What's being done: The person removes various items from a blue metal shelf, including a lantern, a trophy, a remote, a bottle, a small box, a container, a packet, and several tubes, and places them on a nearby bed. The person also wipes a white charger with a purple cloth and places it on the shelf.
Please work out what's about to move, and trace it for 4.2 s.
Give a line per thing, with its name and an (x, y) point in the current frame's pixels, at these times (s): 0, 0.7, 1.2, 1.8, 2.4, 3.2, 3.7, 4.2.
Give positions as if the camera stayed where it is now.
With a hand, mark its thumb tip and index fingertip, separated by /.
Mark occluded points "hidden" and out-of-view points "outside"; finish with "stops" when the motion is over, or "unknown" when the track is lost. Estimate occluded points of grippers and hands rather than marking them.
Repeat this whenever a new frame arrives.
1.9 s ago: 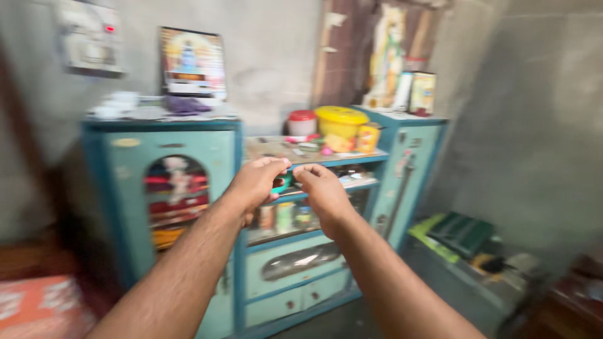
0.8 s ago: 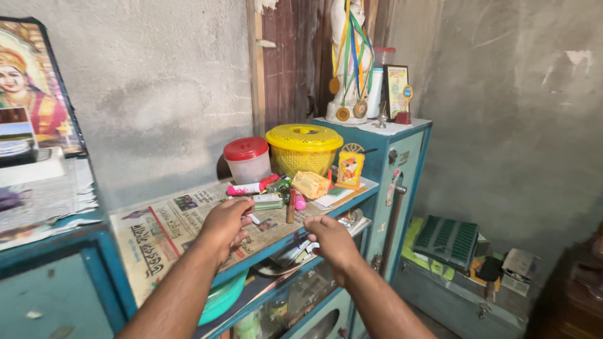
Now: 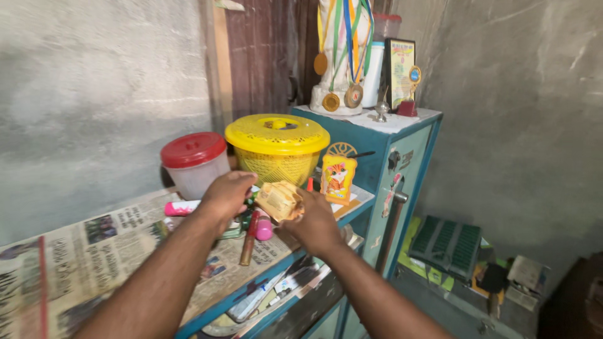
yellow three-section packet: (279, 201) (279, 190) (274, 154) (182, 301) hidden hidden hidden hidden
left hand: (253, 176)/(257, 181) (260, 170)/(266, 171) (222, 164)/(237, 158) (121, 300)/(148, 246) unknown
right hand: (282, 225)/(300, 190) (284, 214)/(295, 187) (294, 172)/(293, 167) outside/(234, 318) unknown

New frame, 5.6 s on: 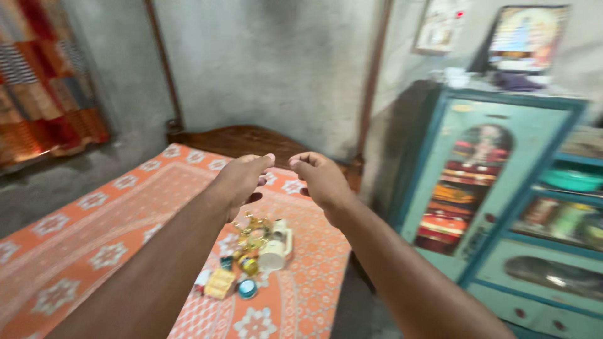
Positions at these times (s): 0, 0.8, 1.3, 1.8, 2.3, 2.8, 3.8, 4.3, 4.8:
clear and white pen: hidden hidden hidden (594, 146) (594, 146) (594, 146) (597, 126) (582, 135) (580, 132)
left hand: (270, 157)/(271, 167) outside outside outside outside (565, 124)/(568, 125) (592, 120)/(596, 126) (599, 134)/(591, 127) (598, 133)/(586, 127)
right hand: (294, 162)/(291, 164) outside outside outside outside outside outside outside outside

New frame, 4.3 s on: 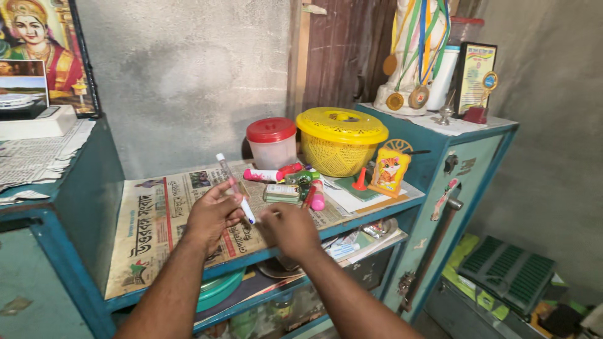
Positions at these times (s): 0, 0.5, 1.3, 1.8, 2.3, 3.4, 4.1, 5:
clear and white pen: (236, 189) (234, 184) (237, 164) (210, 265) hidden hidden hidden hidden
slim red and gold tube: (308, 197) (313, 196) (318, 187) outside hidden hidden hidden hidden
left hand: (238, 197)/(234, 182) (239, 194)/(231, 180) (239, 182)/(233, 155) outside/(178, 308) unknown
right hand: (263, 214)/(266, 215) (291, 212)/(316, 205) (330, 224)/(321, 217) unknown

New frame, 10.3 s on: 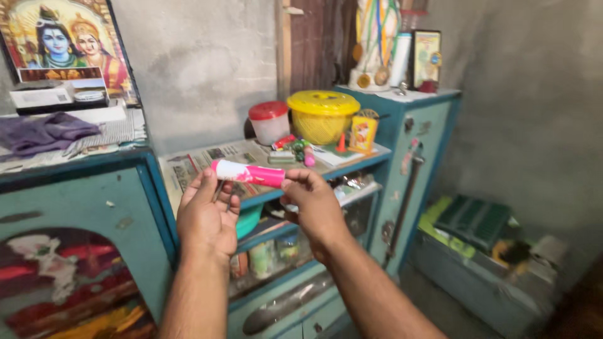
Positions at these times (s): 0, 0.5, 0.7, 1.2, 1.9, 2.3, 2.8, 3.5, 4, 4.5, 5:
pink and white tube: (250, 174) (285, 267) outside hidden hidden hidden hidden hidden hidden hidden hidden
left hand: (208, 175)/(211, 171) (216, 264)/(219, 253) outside unknown
right hand: (284, 185)/(284, 180) (345, 308)/(343, 278) outside unknown

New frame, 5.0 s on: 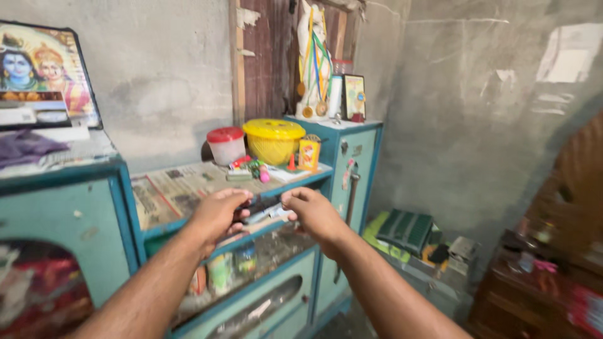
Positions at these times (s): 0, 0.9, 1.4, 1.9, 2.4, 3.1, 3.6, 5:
small pink bottle with round cap: (264, 174) (267, 158) (278, 156) (292, 165) (301, 230) outside hidden hidden
left hand: (245, 195)/(250, 198) (249, 153)/(251, 156) (253, 154)/(254, 159) (268, 174)/(271, 178) (271, 214)/(281, 231) outside unknown
right hand: (285, 200)/(283, 203) (265, 167)/(274, 163) (278, 161)/(286, 161) (298, 169)/(303, 171) (320, 224)/(319, 215) outside unknown

